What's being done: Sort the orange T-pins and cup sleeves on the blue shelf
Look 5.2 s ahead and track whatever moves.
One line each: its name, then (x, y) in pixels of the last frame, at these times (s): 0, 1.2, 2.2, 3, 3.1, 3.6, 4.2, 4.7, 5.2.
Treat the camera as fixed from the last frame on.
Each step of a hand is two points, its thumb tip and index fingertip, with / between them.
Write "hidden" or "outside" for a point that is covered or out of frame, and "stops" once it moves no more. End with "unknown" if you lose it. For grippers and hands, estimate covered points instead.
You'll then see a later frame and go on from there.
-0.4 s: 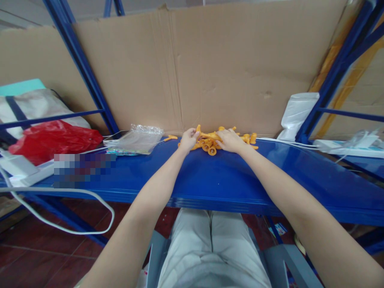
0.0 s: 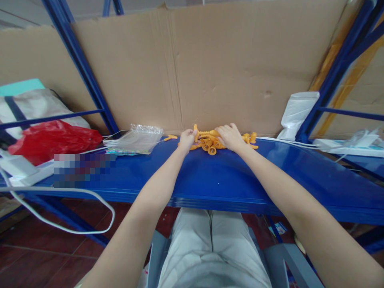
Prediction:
orange T-pin: (197, 131) (188, 131) (189, 131) (195, 134) (195, 135) (199, 135) (207, 131) (217, 129) (218, 128)
orange cup sleeve: (214, 133) (264, 120) (263, 139) (261, 139) stops
left hand: (198, 128)/(196, 132) (189, 124)/(190, 131) (189, 130)/(191, 132) (194, 130)/(192, 134) (195, 129)/(192, 134) (199, 128)/(196, 135) (203, 135)/(203, 136) (218, 147)/(213, 148) (214, 144)/(210, 146)
right hand: (219, 135)/(215, 132) (262, 122)/(264, 120) (261, 142)/(265, 138) (261, 132)/(263, 125) (254, 128)/(253, 120) (207, 145)/(199, 138) (208, 142)/(202, 138) (214, 139)/(209, 133) (216, 139)/(209, 132)

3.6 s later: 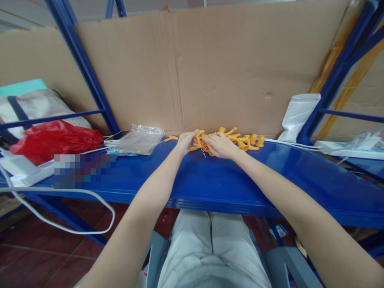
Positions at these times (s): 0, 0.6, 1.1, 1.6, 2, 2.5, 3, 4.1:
orange T-pin: (199, 136) (208, 132) (218, 130) (219, 129) (197, 121) (186, 132) (177, 141) (179, 140)
left hand: (199, 129)/(197, 136) (204, 136)/(203, 137) (218, 148)/(214, 150) (214, 146)/(211, 147) (194, 135)/(194, 136) (169, 144)/(167, 143) (169, 146)/(166, 144) (170, 144)/(169, 143)
right hand: (207, 146)/(200, 140) (209, 144)/(203, 139) (215, 140)/(210, 134) (217, 140)/(210, 133) (218, 140)/(210, 131) (219, 141)/(211, 133) (218, 142)/(211, 135) (219, 143)/(212, 140)

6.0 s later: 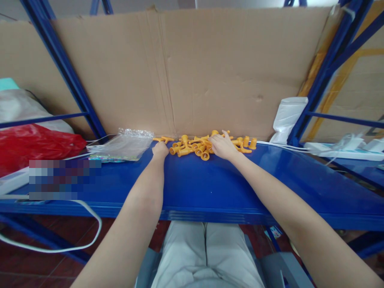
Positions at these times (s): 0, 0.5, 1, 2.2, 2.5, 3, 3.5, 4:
orange cup sleeve: hidden hidden hidden hidden hidden hidden (212, 135) (222, 132)
left hand: (166, 148)/(166, 145) (163, 147)/(165, 146) (165, 144)/(164, 147) (167, 136)/(167, 131) (179, 131)/(179, 127) (196, 148)/(201, 148) (200, 155)/(202, 153) (203, 158)/(204, 143)
right hand: (214, 144)/(208, 142) (214, 145)/(208, 144) (211, 147)/(206, 147) (202, 158)/(207, 155) (203, 158)/(204, 154) (205, 145)/(205, 146) (215, 131)/(214, 133) (225, 124)/(224, 129)

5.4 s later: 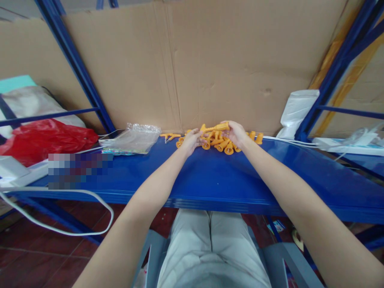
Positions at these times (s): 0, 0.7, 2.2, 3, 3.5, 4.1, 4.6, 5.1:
orange T-pin: (205, 129) (195, 129) (203, 130) (197, 131) (199, 136) stops
orange cup sleeve: (223, 126) (214, 133) (218, 136) (215, 138) (216, 137) (216, 138) (219, 138) (222, 136)
left hand: (203, 131)/(201, 127) (196, 130)/(195, 132) (206, 131)/(204, 134) (198, 133)/(198, 135) (200, 137)/(199, 138) stops
right hand: (223, 124)/(223, 124) (213, 132)/(216, 135) (215, 140)/(215, 137) (213, 140)/(213, 138) (216, 140)/(215, 137) (214, 141)/(213, 138) (218, 141)/(216, 137) (221, 138)/(220, 136)

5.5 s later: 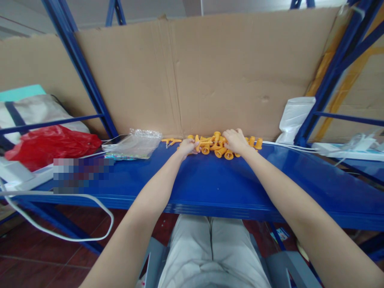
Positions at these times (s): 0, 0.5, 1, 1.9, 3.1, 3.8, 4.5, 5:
orange T-pin: (197, 142) (198, 142) (198, 142) (199, 140) (219, 130) (203, 125) (176, 146) (179, 144)
orange cup sleeve: (225, 138) (236, 132) hidden hidden (264, 147) stops
left hand: (199, 143)/(198, 144) (200, 144)/(198, 145) (200, 144)/(199, 145) (197, 139)/(199, 141) (217, 149)/(214, 152) (193, 132)/(194, 136) (174, 143)/(176, 143) unknown
right hand: (225, 141)/(222, 138) (235, 133)/(236, 129) (257, 140)/(265, 137) (248, 131)/(249, 129) (217, 140)/(213, 131) (218, 141)/(211, 130) (219, 145)/(213, 139) (218, 145)/(214, 139)

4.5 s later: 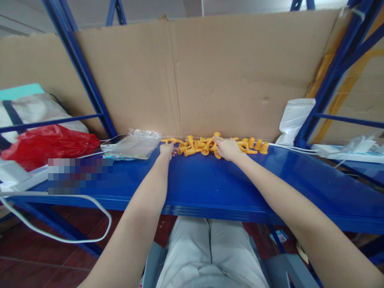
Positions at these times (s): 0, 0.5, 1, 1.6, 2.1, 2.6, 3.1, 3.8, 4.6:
orange T-pin with cup sleeve attached: (185, 150) (185, 150) (185, 150) (188, 149) (189, 147) (191, 140) (196, 134) (198, 138) (209, 140)
right hand: (219, 146)/(213, 140) (218, 146)/(214, 140) (218, 147)/(214, 140) (219, 150)/(216, 149) (219, 150)/(215, 149) (219, 149)/(215, 148) (213, 144)/(211, 142) (201, 153)/(203, 143) (219, 144)/(219, 138)

